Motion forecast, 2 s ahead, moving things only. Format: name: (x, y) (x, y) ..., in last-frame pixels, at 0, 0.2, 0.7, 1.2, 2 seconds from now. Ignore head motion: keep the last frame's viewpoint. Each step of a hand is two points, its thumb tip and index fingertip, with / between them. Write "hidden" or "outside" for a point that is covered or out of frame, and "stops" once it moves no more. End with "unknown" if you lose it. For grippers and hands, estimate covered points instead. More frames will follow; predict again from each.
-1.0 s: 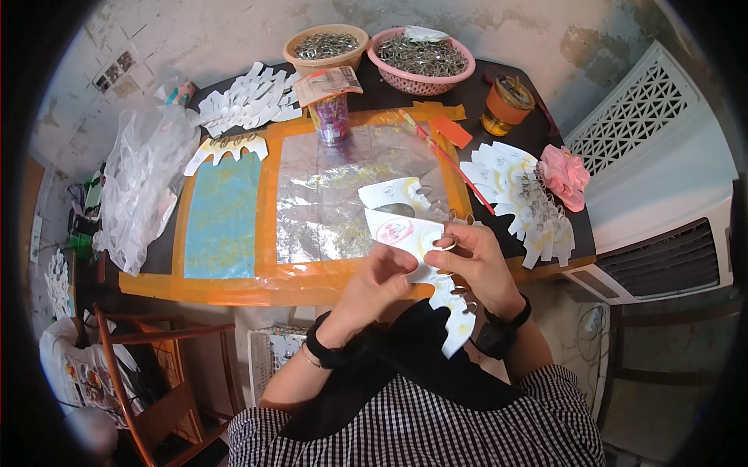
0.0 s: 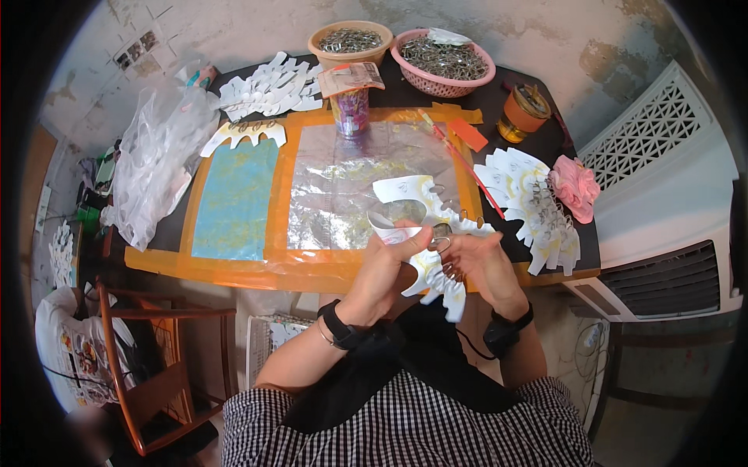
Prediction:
white scalloped shoe upper piece with metal rings and red stamp: (423, 257) (427, 256) (432, 247) (426, 237) (430, 253)
left hand: (426, 228)/(422, 236) (429, 231)/(421, 242) (429, 242)/(432, 243) (432, 254)/(426, 247) (434, 285)/(434, 268)
right hand: (468, 244)/(438, 251) (435, 252)/(433, 252) (440, 232)/(444, 245) (436, 235)/(435, 240) (449, 249)/(429, 249)

